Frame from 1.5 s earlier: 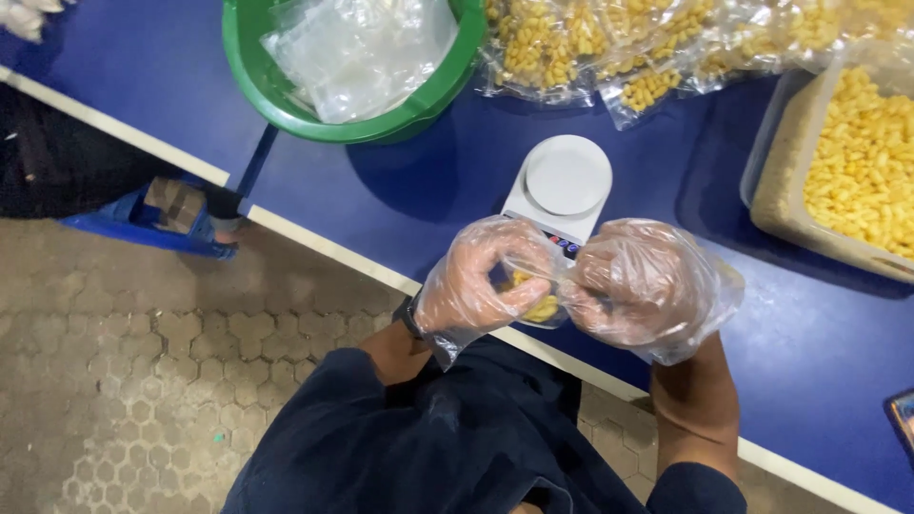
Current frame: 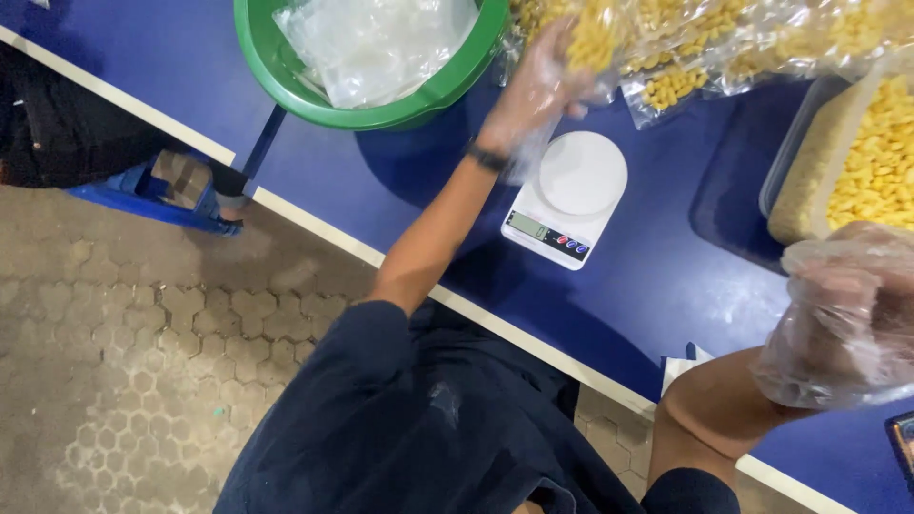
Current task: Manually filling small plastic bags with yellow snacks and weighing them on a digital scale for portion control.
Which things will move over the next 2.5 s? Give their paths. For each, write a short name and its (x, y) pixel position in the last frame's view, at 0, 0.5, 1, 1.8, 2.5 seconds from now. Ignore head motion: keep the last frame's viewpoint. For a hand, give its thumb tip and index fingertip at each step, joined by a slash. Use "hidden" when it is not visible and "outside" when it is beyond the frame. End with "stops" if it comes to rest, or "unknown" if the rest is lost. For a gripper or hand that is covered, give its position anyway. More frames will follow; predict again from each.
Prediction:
empty small clear plastic bag: hidden hidden hidden (350, 30) (562, 223)
left hand: (605, 72)/(580, 14) (674, 14)/outside (391, 62)/outside (376, 40)/outside (560, 243)/(563, 184)
right hand: (866, 261)/(824, 272) (860, 230)/(824, 267) (868, 225)/(846, 240) (840, 218)/(847, 233) (570, 230)/(598, 220)

